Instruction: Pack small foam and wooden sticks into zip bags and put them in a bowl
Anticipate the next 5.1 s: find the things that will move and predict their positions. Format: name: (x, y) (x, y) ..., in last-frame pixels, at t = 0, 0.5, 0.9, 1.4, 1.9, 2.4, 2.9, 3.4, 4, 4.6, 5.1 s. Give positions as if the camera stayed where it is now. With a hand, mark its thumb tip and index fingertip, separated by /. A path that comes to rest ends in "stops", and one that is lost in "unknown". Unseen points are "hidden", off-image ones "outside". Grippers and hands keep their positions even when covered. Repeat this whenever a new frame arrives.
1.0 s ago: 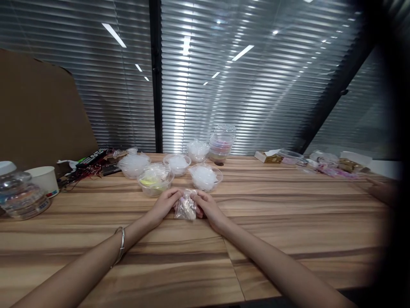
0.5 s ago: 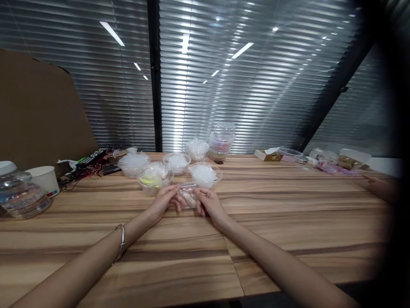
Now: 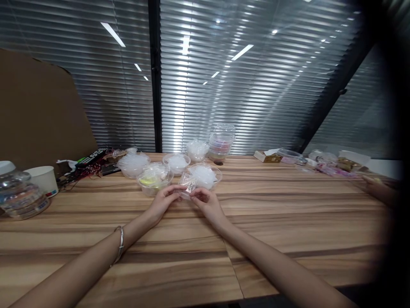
small clear zip bag with foam and sticks: (186, 190) (186, 196) (181, 200) (183, 197) (187, 194) (185, 192) (186, 192) (185, 191) (181, 187) (157, 175) (157, 175)
left hand: (183, 193)/(187, 188) (178, 195)/(179, 196) (176, 193)/(178, 191) (180, 191)/(182, 189) (182, 190)/(185, 188) (179, 186)/(180, 191) (179, 186)/(178, 193) (180, 188)/(182, 191) (171, 190)/(171, 192) (148, 173)/(150, 174) (148, 174)/(150, 172)
right hand: (194, 197)/(192, 196) (196, 191)/(201, 177) (187, 207)/(183, 193) (191, 197)/(187, 190) (198, 188)/(193, 198) (196, 190)/(190, 199) (196, 189)/(193, 202) (196, 190)/(191, 202) (197, 189)/(191, 190) (194, 191)/(189, 195) (194, 192)/(188, 197)

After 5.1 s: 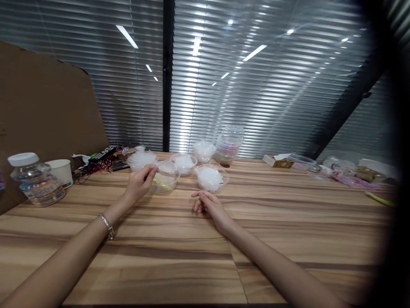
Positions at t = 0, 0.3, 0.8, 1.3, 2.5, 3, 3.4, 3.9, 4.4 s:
left hand: (156, 171)/(158, 170) (157, 175)/(159, 174) (159, 177)/(163, 170) (160, 182)/(165, 175) (163, 190)/(169, 185) (151, 171)/(156, 168) (151, 173)/(155, 168) (157, 177)/(165, 173) (149, 171)/(151, 168)
right hand: (200, 192)/(194, 197) (199, 192)/(193, 197) (199, 193)/(193, 198) (197, 194)/(192, 200) (196, 195)/(191, 202) stops

